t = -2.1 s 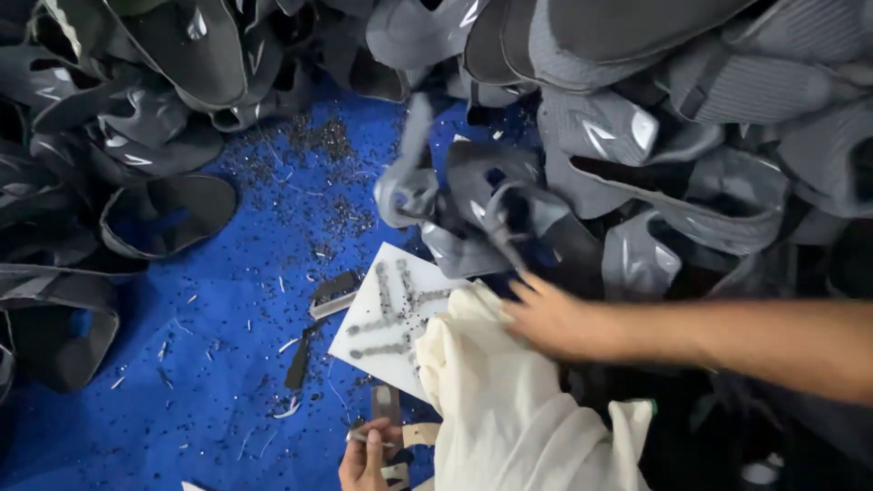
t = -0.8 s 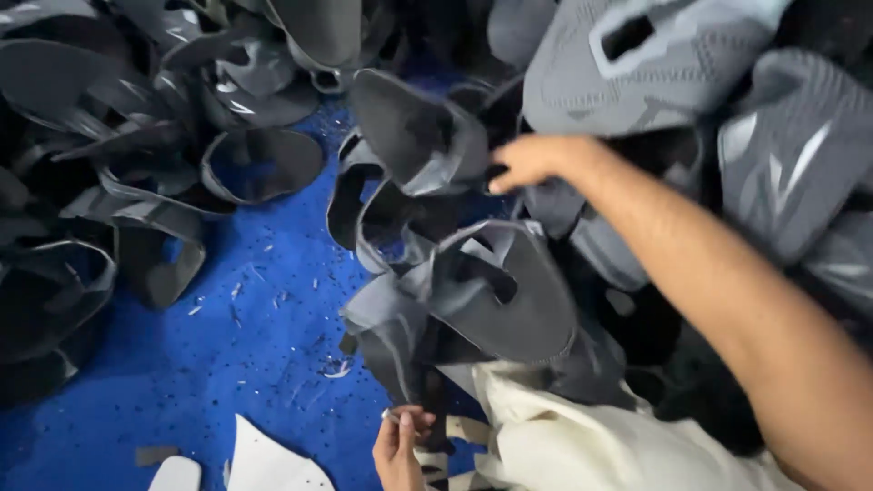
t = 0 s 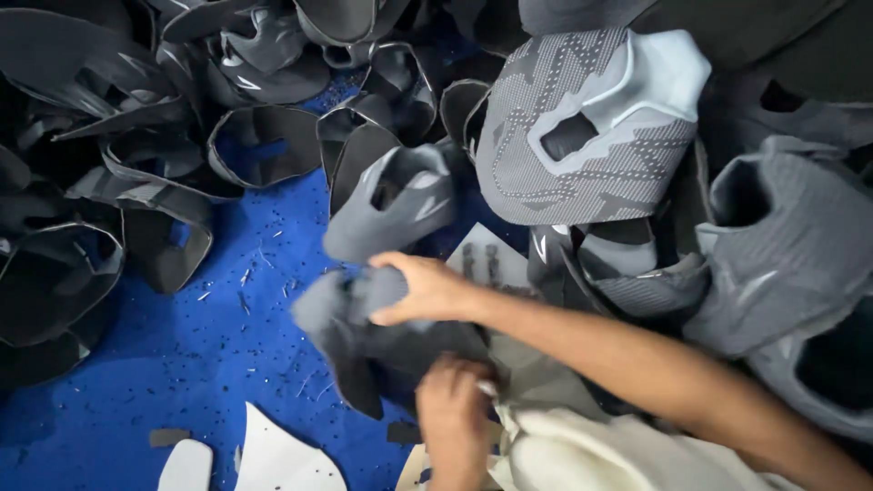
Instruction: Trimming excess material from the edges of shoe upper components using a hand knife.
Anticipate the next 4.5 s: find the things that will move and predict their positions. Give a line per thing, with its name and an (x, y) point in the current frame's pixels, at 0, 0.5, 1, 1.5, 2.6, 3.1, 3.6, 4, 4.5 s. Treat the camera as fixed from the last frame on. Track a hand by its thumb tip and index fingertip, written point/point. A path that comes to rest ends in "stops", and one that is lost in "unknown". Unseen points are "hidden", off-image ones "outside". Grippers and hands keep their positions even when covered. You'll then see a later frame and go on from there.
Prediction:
small metal hole punch: (487, 389) (469, 366) (408, 354) hidden (342, 400) (373, 399) (422, 400) (413, 390) (449, 423)
gray shoe upper with black lining: (352, 327) (321, 319) (285, 347) (250, 334) stops
gray shoe upper with black lining: (436, 355) (269, 229) stops
patterned gray shoe upper with black lining: (589, 125) (589, 125) (504, 287) (475, 296) (356, 389) (342, 402) stops
left hand: (489, 402)/(490, 380) (459, 373)/(463, 358) (401, 368)/(399, 360) (474, 375)/(469, 361) (349, 412)/(340, 402) (380, 407)/(385, 402) (429, 407)/(433, 404) (421, 396)/(426, 388) (456, 422)/(475, 439)
right hand: (386, 328)/(380, 267) (496, 276)/(484, 263) (551, 299)/(549, 255) (456, 357)/(442, 349) (562, 277)/(569, 212) (649, 319)/(634, 271) (695, 286)/(717, 275) (585, 438)/(549, 388) (543, 336)/(515, 323)

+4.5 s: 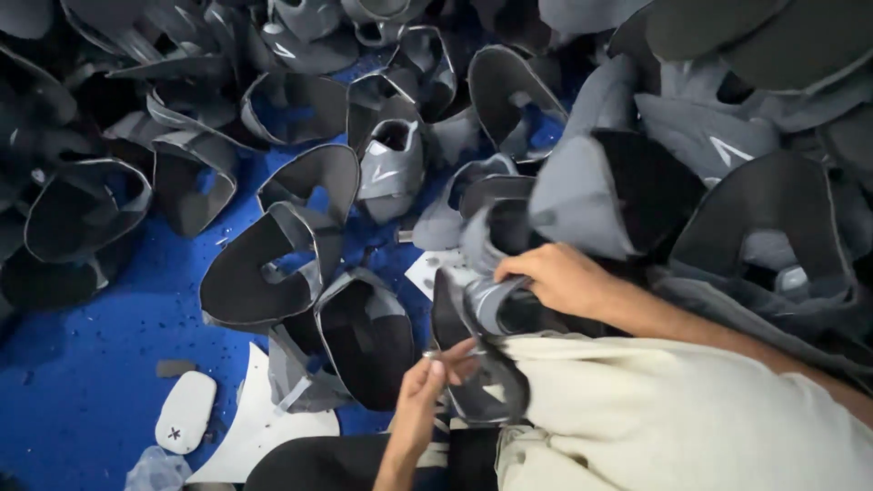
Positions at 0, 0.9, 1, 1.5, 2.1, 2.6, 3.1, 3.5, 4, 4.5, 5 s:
small metal hole punch: (432, 356) (332, 314) (339, 312) (403, 317) (354, 255) (454, 284) hidden hidden hidden hidden (499, 229)
flat metal bar with wrapped handle: (417, 376) (417, 376) (417, 376) (417, 376) (417, 376) (417, 376) (417, 376) (417, 376) (417, 376) (417, 376) (414, 396)
gray shoe upper with tongue and white logos: (454, 205) (454, 205) (454, 205) (454, 205) (454, 205) (454, 205) (453, 180) (459, 173) (463, 175) (467, 229) (467, 252)
gray shoe upper with padded collar: hidden (516, 139) (516, 139) (516, 139) (607, 203) (571, 212) stops
ribbed gray shoe upper with white logo: (484, 348) (249, 267) (254, 248) (249, 268) stops
gray shoe upper with open slot: (607, 194) (507, 204) (506, 200) (359, 194) (306, 189) (307, 205) stops
left hand: (438, 354)/(454, 373) (340, 318)/(333, 312) (349, 313)/(344, 306) (409, 309)/(403, 307) (357, 257)/(350, 255) (455, 295)/(454, 280) (403, 249)/(408, 197) (432, 237)/(436, 195) (436, 219)/(455, 185) (444, 290)/(467, 263) (449, 366)/(453, 343)
right hand: (522, 283)/(499, 270) (471, 304)/(454, 247) (467, 265)/(453, 239) (379, 268)/(373, 262) (595, 253)/(584, 205) (468, 292)/(466, 292) (484, 214)/(479, 191) (480, 231)/(475, 178) (499, 216)/(488, 176) (515, 282)/(497, 253) (496, 244)/(490, 237)

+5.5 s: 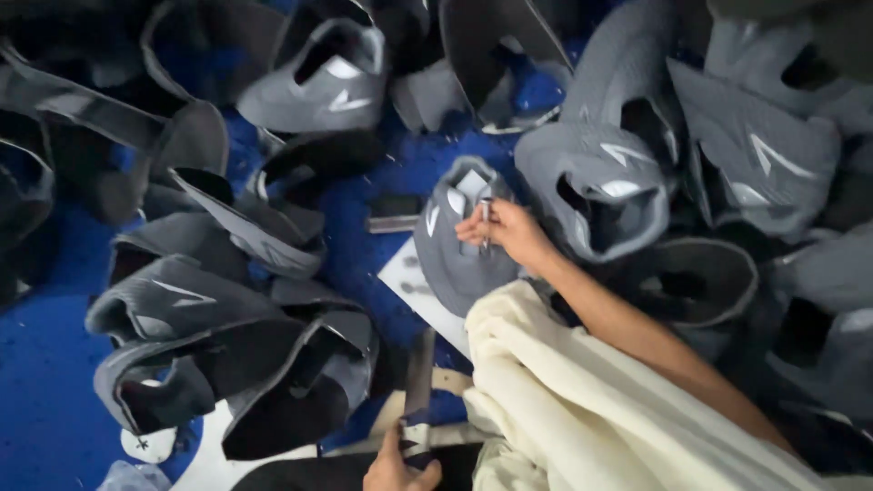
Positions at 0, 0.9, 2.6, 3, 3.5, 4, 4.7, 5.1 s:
small metal hole punch: (486, 222) (533, 204) (572, 360) (512, 220) (488, 225) (482, 234) (488, 208) (486, 216)
flat metal bar with wrapped handle: (416, 409) (421, 369) (428, 406) (428, 406) (432, 409) (405, 367) (377, 348) (456, 290)
left hand: (435, 471)/(393, 419) (441, 430)/(412, 407) (565, 484)/(568, 464) (522, 476)/(544, 453) (445, 460)/(398, 407) (448, 452)/(392, 375) (450, 404)/(404, 387) (477, 347)/(447, 329)
right hand: (481, 227)/(480, 227) (520, 206)/(517, 213) (574, 375)/(583, 366) (504, 249)/(504, 262) (478, 222)/(478, 221) (475, 242)/(462, 228) (479, 210)/(476, 216) (484, 222)/(463, 215)

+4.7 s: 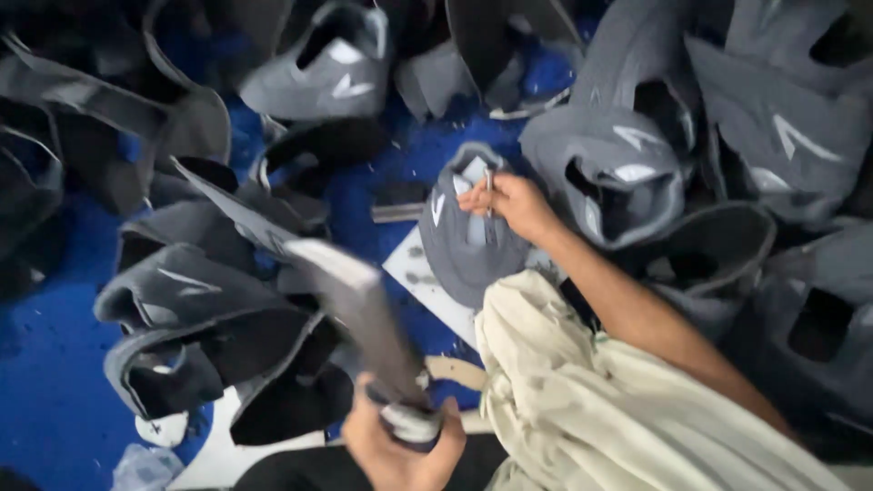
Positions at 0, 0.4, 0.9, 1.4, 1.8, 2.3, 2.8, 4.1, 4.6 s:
small metal hole punch: (488, 194) (486, 202) (489, 184) (491, 165) (512, 149) (458, 214) (461, 194) hidden (470, 166)
flat metal bar with wrapped handle: (375, 341) (456, 279) (459, 262) (369, 435) (427, 310) outside (354, 339) (443, 269) (372, 443)
left hand: (450, 396)/(404, 380) (478, 336)/(447, 318) (471, 333)/(439, 317) (453, 359)/(406, 354) (461, 361)/(433, 347) (435, 434)/(387, 434) (447, 376)/(415, 374) (459, 332)/(426, 323) (429, 366)/(373, 363)
right hand: (479, 196)/(475, 202) (484, 208)/(462, 202) (477, 199)/(470, 197) (481, 164)/(480, 173) (500, 153)/(491, 165) (450, 220)/(445, 221) (455, 188)/(448, 197) (458, 203)/(452, 201) (463, 173)/(460, 180)

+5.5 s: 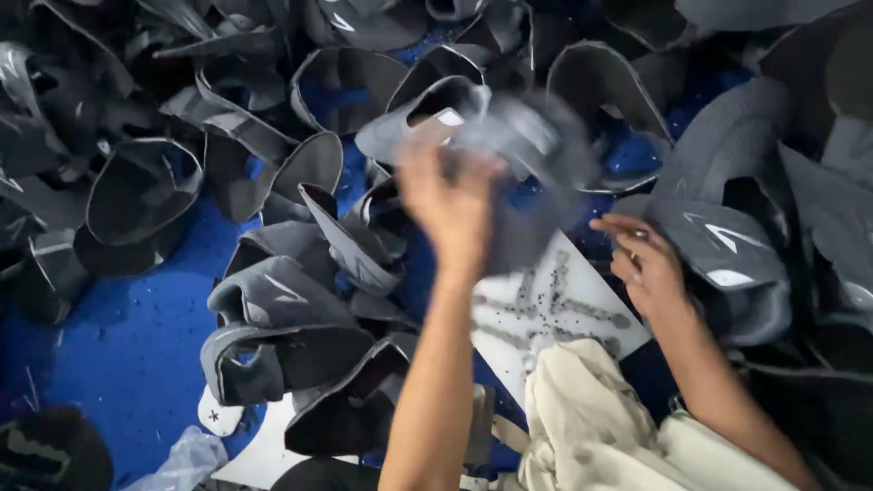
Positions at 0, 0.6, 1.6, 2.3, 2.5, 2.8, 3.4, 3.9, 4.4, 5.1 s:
small metal hole punch: (637, 241) (621, 237) hidden hidden (616, 266) (597, 265) (556, 263) (555, 274) (566, 275) hidden
flat metal bar with wrapped handle: (477, 443) (477, 443) (477, 443) (477, 443) (477, 443) (477, 443) (492, 398) (476, 411) (526, 337) (541, 324)
gray shoe upper with tongue and white logos: (518, 177) (528, 243) (549, 277) stops
left hand: (508, 175)/(485, 142) (443, 264)/(463, 233) (508, 344)/(543, 316) (523, 373)/(529, 330) (491, 279)/(480, 258) (503, 266)/(484, 237) (510, 433)/(474, 371) outside/(446, 418) (532, 410)/(506, 382) (530, 400)/(505, 381)
right hand: (625, 236)/(616, 214) (595, 248)/(593, 206) (613, 312)/(586, 269) (631, 258)/(615, 235) (628, 264)/(614, 246) (627, 263)/(618, 252) (555, 263)/(549, 264) (554, 282)/(548, 283) (560, 288)/(540, 270) (551, 283)/(538, 270)

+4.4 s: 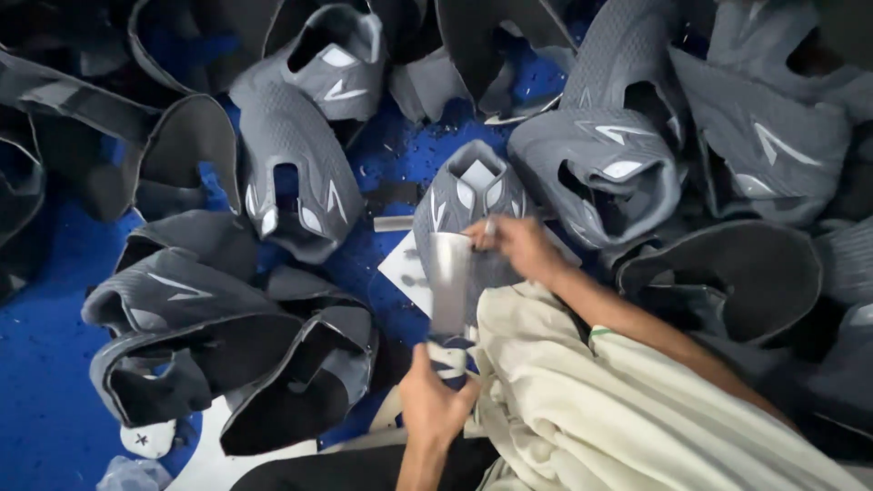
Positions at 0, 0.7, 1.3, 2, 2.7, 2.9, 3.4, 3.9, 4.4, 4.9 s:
small metal hole punch: (490, 228) hidden hidden (493, 168) (461, 211) (461, 212) (471, 188) (464, 200) (458, 212) (459, 196)
flat metal bar with wrapped handle: (450, 303) (459, 289) (452, 287) (413, 281) (387, 322) (362, 473) (406, 308) (435, 288) (402, 346) (383, 383)
left hand: (478, 370)/(447, 349) (471, 362)/(443, 350) (473, 347)/(440, 321) (463, 356)/(430, 346) (448, 380)/(414, 374) (420, 411)/(360, 388) (445, 367)/(415, 368) (448, 350)/(424, 345) (439, 357)/(418, 344) (438, 344)/(410, 340)
right hand: (485, 243)/(463, 228) (476, 239)/(460, 228) (476, 216)/(462, 210) (490, 159)/(484, 172) (466, 200)/(459, 204) (452, 217)/(446, 218) (457, 208)/(458, 219) (459, 226)/(447, 225) (454, 216)/(452, 221) (454, 202)/(449, 209)

